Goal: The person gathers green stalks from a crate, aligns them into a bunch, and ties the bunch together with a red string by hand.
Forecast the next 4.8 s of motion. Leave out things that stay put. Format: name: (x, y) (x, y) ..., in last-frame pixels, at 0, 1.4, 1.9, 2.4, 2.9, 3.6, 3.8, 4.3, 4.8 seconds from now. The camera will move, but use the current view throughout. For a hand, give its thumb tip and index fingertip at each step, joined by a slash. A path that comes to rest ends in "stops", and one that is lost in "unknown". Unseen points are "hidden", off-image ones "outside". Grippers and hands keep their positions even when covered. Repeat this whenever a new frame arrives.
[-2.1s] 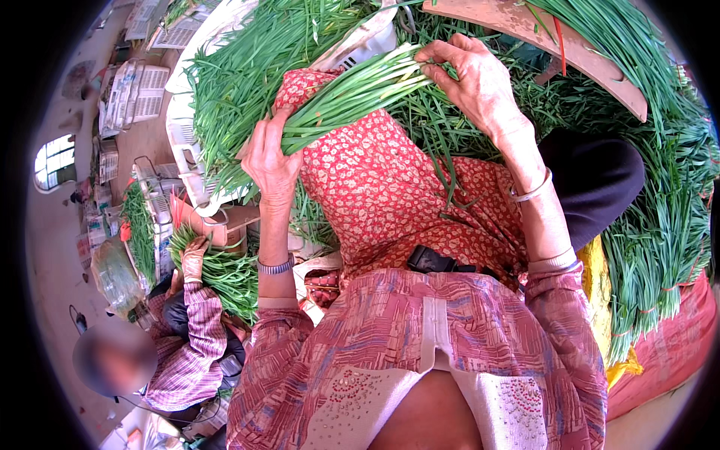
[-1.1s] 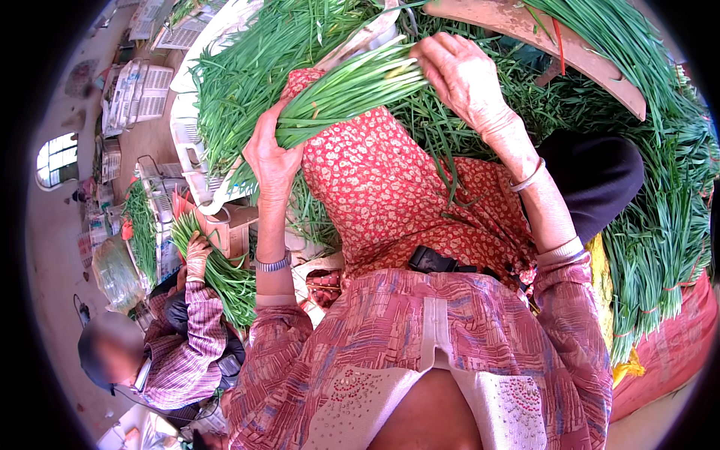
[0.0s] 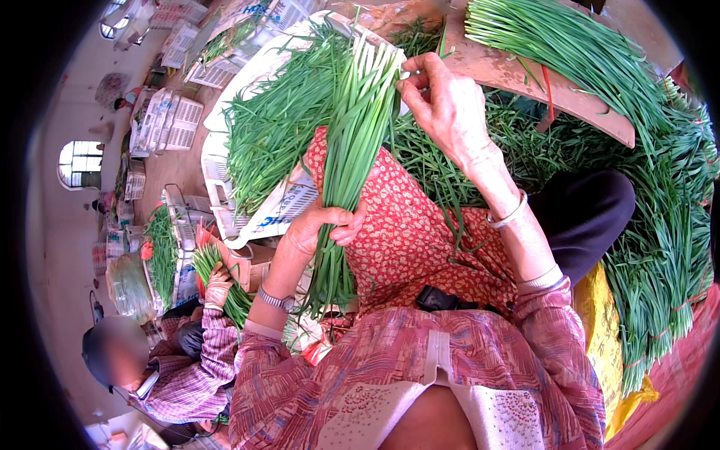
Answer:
small bunch of green stalks: (352, 152) (354, 171) (351, 173) (343, 172) (347, 178) (399, 71) (487, 35) outside outside
left hand: (344, 217)/(369, 195) (338, 227)/(372, 200) (340, 231)/(367, 218) (336, 227)/(356, 225) (344, 233)/(355, 230) (407, 144)/(408, 125) (478, 118)/(459, 92) (485, 140)/(486, 100) (527, 72)/(546, 18)
right hand: (403, 86)/(412, 72) (472, 88)/(480, 65) (401, 125)/(396, 104) (446, 90)/(442, 87) (396, 135)/(408, 119) (386, 89)/(386, 53) (445, 42)/(452, 17) (600, 3)/outside (539, 11)/outside

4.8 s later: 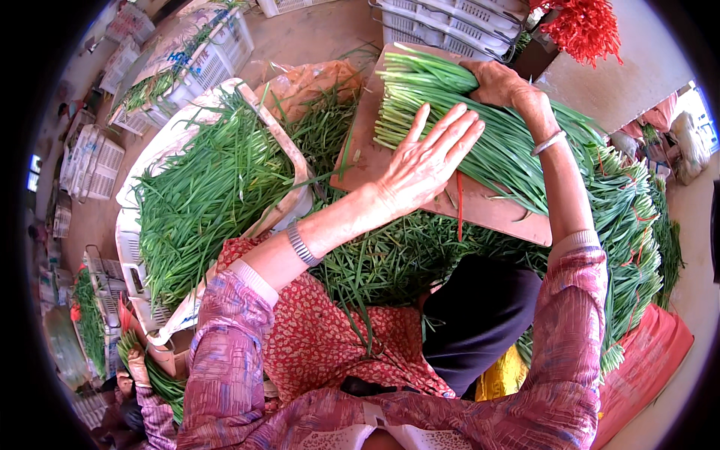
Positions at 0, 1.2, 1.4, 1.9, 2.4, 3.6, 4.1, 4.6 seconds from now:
large bundle of green stalks: (489, 141) (491, 148) (489, 135) (498, 140) (499, 136) (492, 140) (488, 137) (503, 144)
red string: (459, 205) (459, 205) (459, 205) (462, 202) hidden (456, 142) (436, 140) (448, 144)
left hand: (443, 178)/(479, 122) (423, 155)/(460, 91) (423, 146)/(455, 86) (427, 144)/(455, 85) (429, 143)/(451, 80) (436, 79)/(428, 75) (437, 94)/(427, 87) (453, 92)/(451, 91)
right hand: (471, 94)/(460, 67) (466, 126)/(475, 87) (480, 162)/(472, 150) (469, 221)/(462, 212) (425, 169)/(424, 161) (461, 118)/(464, 116) (451, 118)/(454, 115) (460, 127)/(461, 122)

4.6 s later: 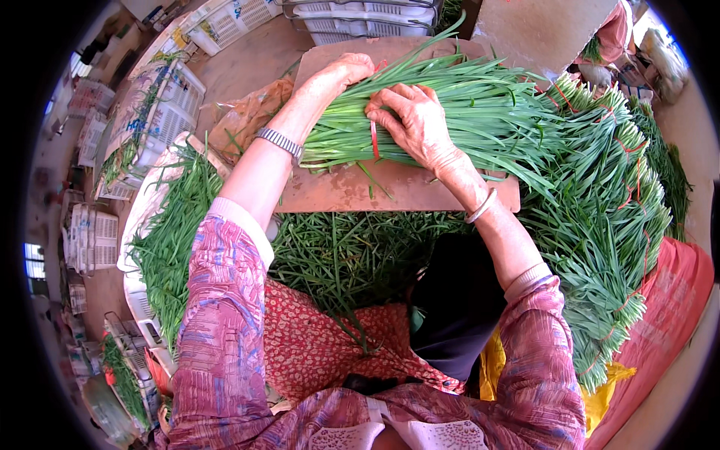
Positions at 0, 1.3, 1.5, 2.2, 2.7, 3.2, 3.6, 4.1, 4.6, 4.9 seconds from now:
large bundle of green stalks: (428, 116) (419, 134) (422, 135) (419, 136) (439, 129) (431, 127) (438, 130) (423, 130) stops
red string: (374, 135) (389, 136) (389, 137) (387, 142) (384, 157) (382, 150) (371, 148) (359, 145) stops
left hand: (375, 78)/(372, 78) (379, 103)/(377, 103) (380, 112)/(375, 106) (396, 139)/(379, 111) (391, 131)/(376, 99) (370, 176)/(344, 94) (365, 176)/(355, 88) (369, 169)/(369, 99) (370, 172)/(376, 96) (370, 172)/(382, 99)
right hand: (374, 115)/(376, 109) (382, 111)/(396, 111) (382, 111)/(399, 110) (383, 112)/(406, 103) (367, 115)/(369, 111) (368, 116)/(373, 110) (354, 149)/(356, 136) (417, 113)/(418, 103) (467, 123)/(473, 110) (463, 133)/(474, 103)

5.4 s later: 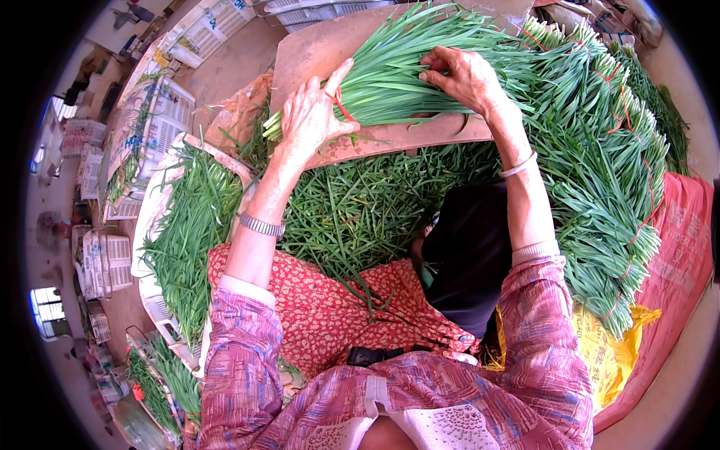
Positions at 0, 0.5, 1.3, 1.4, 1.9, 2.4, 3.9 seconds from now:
large bundle of green stalks: (391, 79) (396, 80) (390, 83) (396, 78) (394, 79) (383, 93) (298, 52)
red string: (341, 107) (345, 105) (347, 103) (353, 100) (349, 105) (366, 113) hidden
left hand: (351, 127)/(351, 61) (353, 126)/(355, 61) (356, 124)/(356, 62) (359, 123)/(358, 62) (361, 126)/(349, 62) (256, 144)/(244, 127) (322, 99)/(301, 62)
right hand: (423, 75)/(427, 62) (384, 60)/(399, 61) (408, 28)/(419, 28) (441, 9)/(449, 15) (341, 89)/(343, 80) (353, 58)/(354, 62) (345, 43)/(343, 46)

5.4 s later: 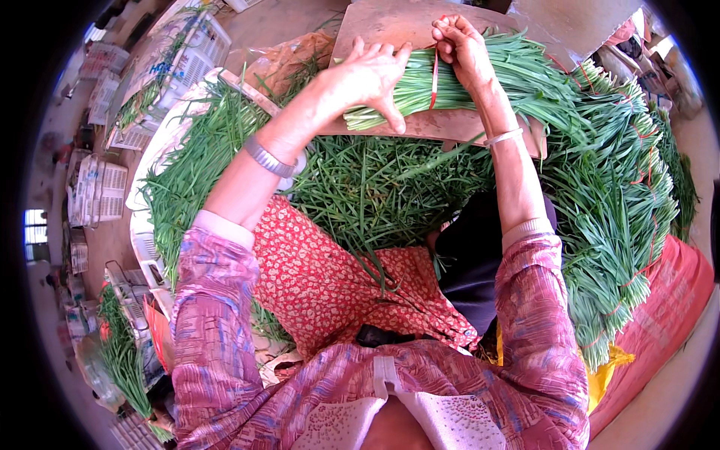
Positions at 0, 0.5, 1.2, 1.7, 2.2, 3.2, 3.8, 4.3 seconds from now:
large bundle of green stalks: (461, 81) (452, 73) (459, 73) (465, 78) (481, 70) (673, 277) (640, 275) (640, 269)
red string: (434, 77) (423, 69) (423, 66) (418, 95) (407, 89) (691, 148) (659, 238) (664, 229)
left hand: (394, 127)/(404, 44) (382, 100)/(395, 46) (414, 98)/(404, 57) (414, 95)/(408, 60) (402, 88)/(406, 46) unknown
right hand: (442, 22)/(439, 22) (401, 14)/(402, 16) (415, 19)/(414, 21) (420, 145)/(418, 148) (409, 147)/(414, 140) (706, 271)/(708, 254) (640, 260)/(650, 280) (654, 264)/(664, 276)

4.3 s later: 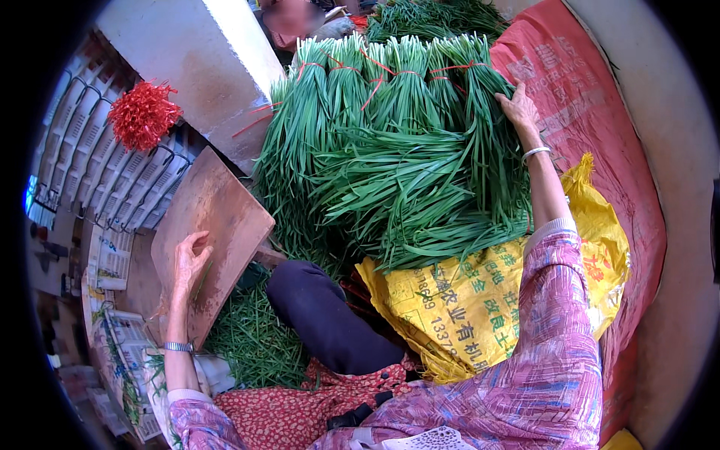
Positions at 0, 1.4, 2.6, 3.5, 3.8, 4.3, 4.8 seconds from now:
red string: hidden hidden (341, 254) (227, 254) (182, 317) stops
left hand: (208, 252)/(204, 234) (296, 332)/(293, 312) (285, 349)/(270, 335) (187, 405)/(185, 402) (208, 390)/(197, 378) (230, 386)/(221, 379) (236, 377)/(231, 379)
right hand: (492, 97)/(515, 83) (344, 273)/(350, 273) (343, 259)/(346, 260) (195, 202)/(197, 189) (173, 299)/(170, 299) (195, 366)/(193, 365) (199, 365)/(198, 367)

